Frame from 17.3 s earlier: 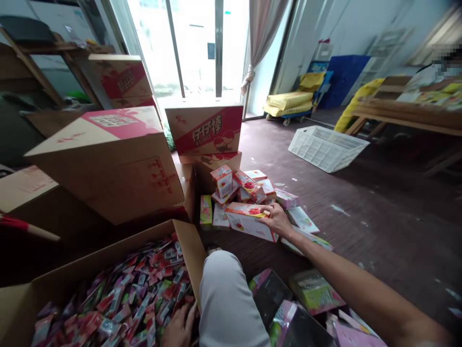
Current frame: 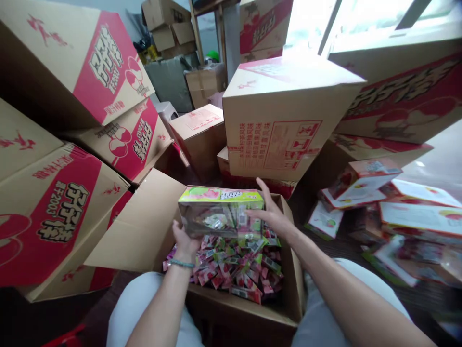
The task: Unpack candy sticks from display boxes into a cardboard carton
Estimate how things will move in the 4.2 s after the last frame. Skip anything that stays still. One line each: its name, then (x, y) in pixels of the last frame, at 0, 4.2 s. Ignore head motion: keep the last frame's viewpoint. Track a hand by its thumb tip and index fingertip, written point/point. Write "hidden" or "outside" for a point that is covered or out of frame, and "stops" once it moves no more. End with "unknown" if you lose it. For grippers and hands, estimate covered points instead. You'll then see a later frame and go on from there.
red and white candy display box: (370, 177) (371, 203)
left hand: (183, 215)/(196, 207) (238, 242)/(228, 226)
right hand: (243, 214)/(254, 183) (377, 199)/(393, 189)

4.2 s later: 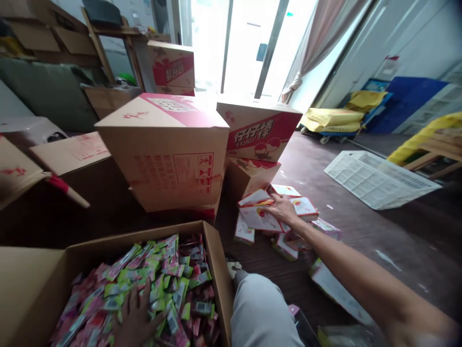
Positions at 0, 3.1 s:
red and white candy display box: (261, 211) (108, 269)
left hand: (161, 303)/(148, 283) outside/(38, 302)
right hand: (263, 207)/(269, 198) (139, 266)/(164, 209)

